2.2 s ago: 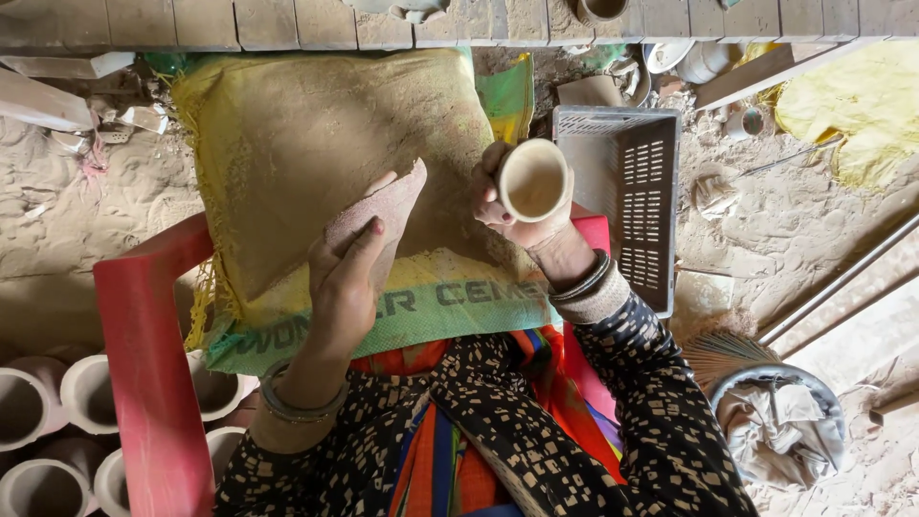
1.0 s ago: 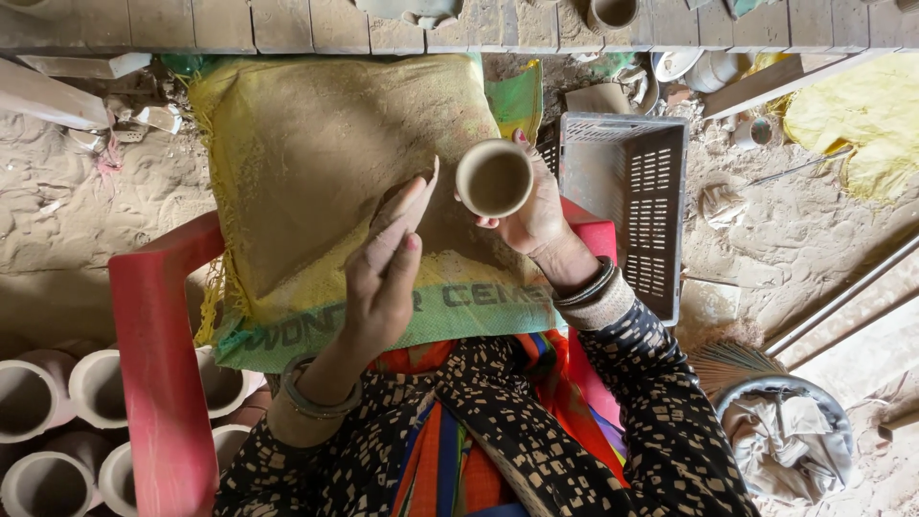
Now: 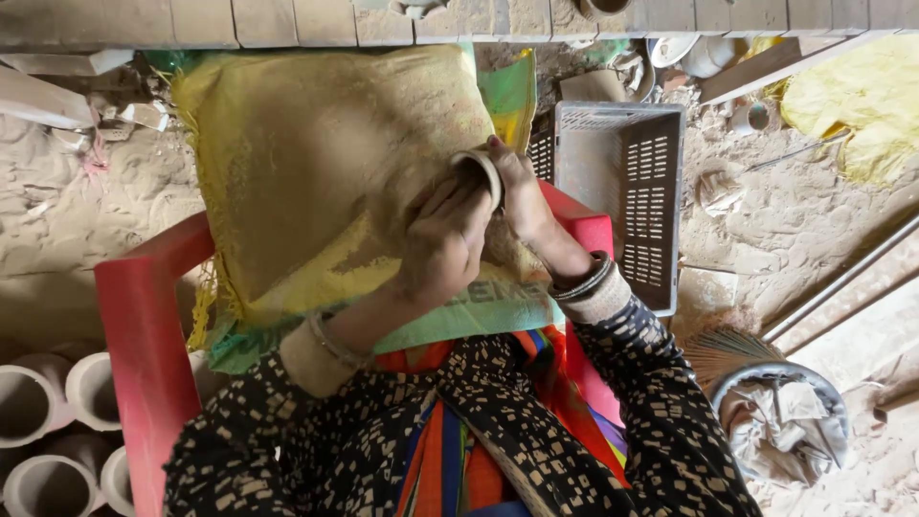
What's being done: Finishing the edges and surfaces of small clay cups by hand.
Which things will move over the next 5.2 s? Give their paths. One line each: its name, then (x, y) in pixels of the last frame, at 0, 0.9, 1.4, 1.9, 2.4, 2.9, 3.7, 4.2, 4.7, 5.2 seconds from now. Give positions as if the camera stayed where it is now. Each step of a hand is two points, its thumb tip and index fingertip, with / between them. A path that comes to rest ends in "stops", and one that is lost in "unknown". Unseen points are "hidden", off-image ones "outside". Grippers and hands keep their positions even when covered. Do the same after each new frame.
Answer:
small ribbed clay cup: (481, 178) (516, 166) (504, 198) (509, 181) (524, 130) (435, 192) (507, 192) (512, 177) (512, 184) (480, 199)
piece of sandpaper: (457, 184) (498, 194) (450, 195) (486, 206) (321, 192) (418, 217) (365, 199) (378, 204) (387, 208) (405, 199)
left hand: (481, 207)/(492, 186) (509, 215)/(518, 208) (490, 224)/(494, 207) (499, 229)/(504, 222) (318, 176)/(329, 137) (376, 178)/(404, 147) (325, 186)/(348, 151) (346, 191)/(370, 160) (355, 205)/(378, 172) (378, 225)/(396, 178)
right hand: (498, 152)/(472, 156) (514, 167)/(523, 135) (495, 173)/(489, 162) (518, 154)/(496, 156) (497, 176)/(507, 137) (463, 217)/(462, 186) (526, 139)/(487, 156) (532, 132)/(494, 147) (531, 136)/(479, 164) (499, 159)/(463, 170)

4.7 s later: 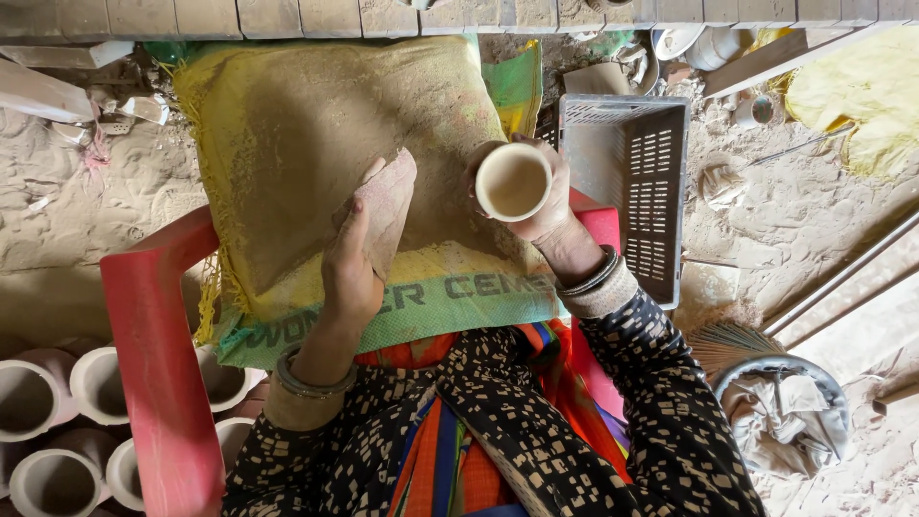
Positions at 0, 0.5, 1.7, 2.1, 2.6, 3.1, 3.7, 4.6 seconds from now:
small ribbed clay cup: (513, 182) (481, 198) (495, 187) (473, 200) (477, 208) (489, 219) (489, 202) (441, 192)
piece of sandpaper: (386, 208) (403, 199) (438, 179) (415, 170) (391, 164) (448, 150) (459, 152) (399, 179)
left hand: (353, 205)/(377, 172) (377, 226)/(395, 178) (489, 234)/(485, 178) (415, 209)/(419, 147) (386, 192)/(393, 140) (482, 211)/(486, 157) (492, 204)/(502, 151) (354, 172)/(393, 117)
right hand: (531, 134)/(479, 162) (499, 157)/(462, 169) (495, 167)/(491, 176) (481, 176)/(475, 180) (478, 183)/(474, 178) (474, 200)/(467, 175) (473, 177)/(465, 162) (442, 234)/(450, 147)

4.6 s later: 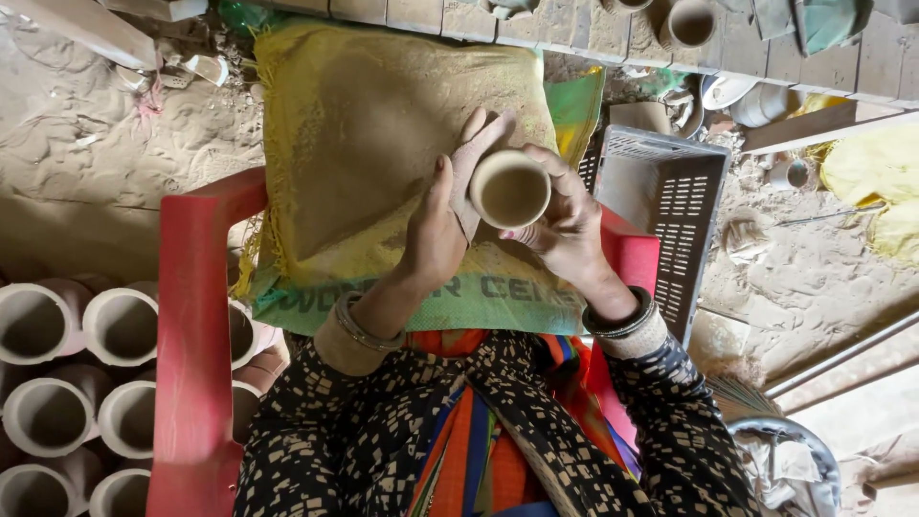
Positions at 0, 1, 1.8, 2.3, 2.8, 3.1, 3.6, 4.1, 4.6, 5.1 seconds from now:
small ribbed clay cup: (510, 190) (517, 187) (535, 170) (490, 230) (509, 214) (507, 217) (516, 223) (516, 244) (510, 245) (503, 247)
piece of sandpaper: (475, 169) (452, 165) (493, 207) (467, 172) (470, 194) (473, 187) (491, 183) (476, 196) (456, 174) (449, 174)
left hand: (440, 154)/(480, 110) (414, 136)/(445, 95) (476, 193)/(485, 138) (447, 163)/(470, 112) (443, 172)/(484, 124) (445, 179)/(483, 126) (459, 204)/(501, 141) (484, 229)/(518, 163) (516, 219)/(534, 157) (433, 154)/(470, 112)
right hand: (502, 231)/(528, 149) (519, 223)/(520, 151) (500, 221)/(555, 146) (477, 254)/(514, 183) (486, 250)/(532, 169) (481, 250)/(522, 176) (489, 245)/(518, 176) (487, 256)/(519, 196) (495, 241)/(508, 202) (479, 262)/(496, 210)

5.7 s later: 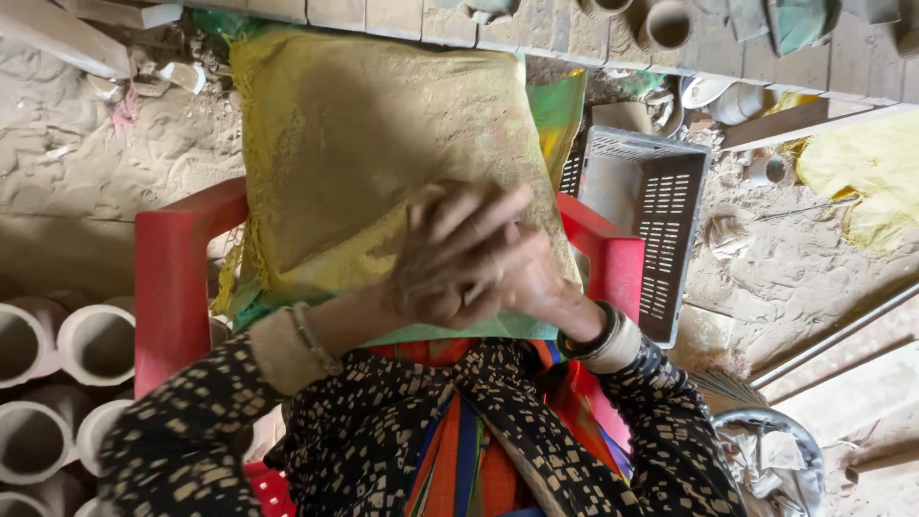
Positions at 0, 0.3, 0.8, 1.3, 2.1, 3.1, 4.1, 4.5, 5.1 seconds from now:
small ribbed clay cup: hidden hidden hidden hidden (546, 195) (553, 200) (559, 197) (527, 189) (549, 184)
piece of sandpaper: (452, 205) (463, 200) (529, 172) (497, 173) (516, 202) (519, 215) (520, 211) (494, 188) (513, 192)
left hand: (512, 289)/(541, 230) (511, 211)/(499, 154) (582, 229)/(600, 193) (521, 248)/(535, 195) (546, 228)/(553, 203) (537, 228)/(549, 224) (535, 227)/(538, 233) (525, 221)/(527, 211) (532, 208)/(542, 210)
right hand: (461, 250)/(467, 206) (477, 225)/(477, 208) (463, 269)/(461, 227) (495, 241)/(504, 176) (588, 168)/(535, 170) (581, 183)/(552, 161) (578, 170)/(544, 158) (558, 157)/(524, 169) (564, 173)/(545, 152)

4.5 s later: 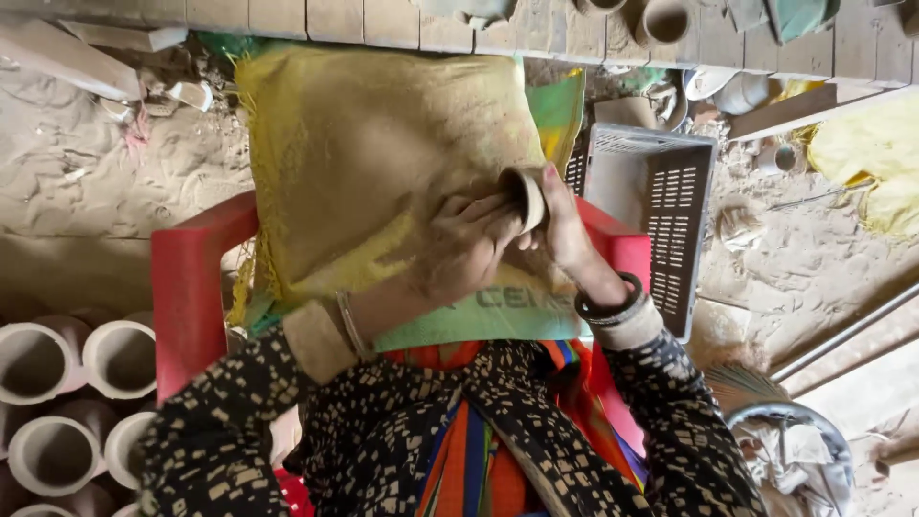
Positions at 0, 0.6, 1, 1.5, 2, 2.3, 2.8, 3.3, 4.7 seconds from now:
small ribbed clay cup: (524, 198) (544, 193) (520, 198) (519, 199) (554, 204) (548, 198) (474, 201) (464, 211) (533, 207)
piece of sandpaper: (488, 201) (508, 203) (501, 201) (482, 204) (453, 186) (449, 185) (447, 221) (445, 215) (426, 216)
left hand: (521, 232)/(523, 222) (528, 218)/(538, 220) (515, 216)/(520, 212) (494, 225)/(506, 212) (446, 221)/(465, 188) (455, 225)/(473, 187) (420, 193)/(440, 157) (408, 187)/(434, 172) (394, 204)/(420, 186)
right hand: (552, 165)/(520, 179) (558, 182)/(539, 161) (539, 170)/(521, 170) (527, 172)/(516, 169) (567, 160)/(524, 193) (577, 160)/(519, 187) (483, 231)/(488, 208) (469, 237)/(471, 200) (559, 178)/(519, 173)

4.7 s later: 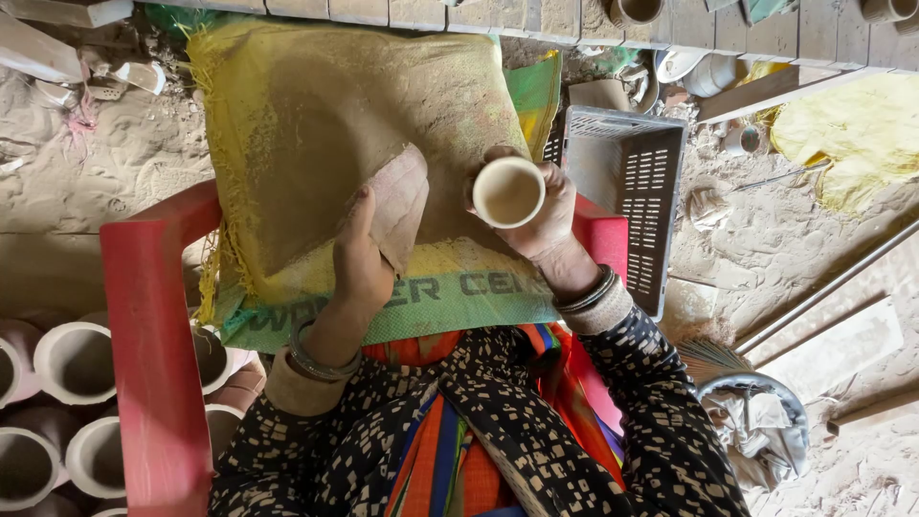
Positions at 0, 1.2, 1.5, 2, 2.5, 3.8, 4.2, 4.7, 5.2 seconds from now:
small ribbed clay cup: (508, 192) (457, 203) (458, 205) (480, 167) (491, 159) (455, 199) (460, 201) (475, 202) (467, 208)
piece of sandpaper: (398, 204) (396, 208) (404, 222) (408, 213) (406, 209) (415, 186) (407, 185) (429, 175) (417, 164)
left hand: (363, 192)/(391, 172) (358, 196)/(397, 154) (369, 196)/(413, 160) (376, 212)/(394, 183) (380, 215)/(383, 182) (413, 215)/(422, 171) (421, 234)/(420, 179) (465, 226)/(457, 176) (458, 215)/(453, 167)
right hand: (534, 162)/(494, 157) (461, 256)/(467, 212) (458, 256)/(469, 213) (521, 175)/(485, 160) (516, 162)/(474, 172) (467, 222)/(459, 208) (466, 229)/(456, 210) (463, 223)/(454, 206) (461, 224)/(460, 215)

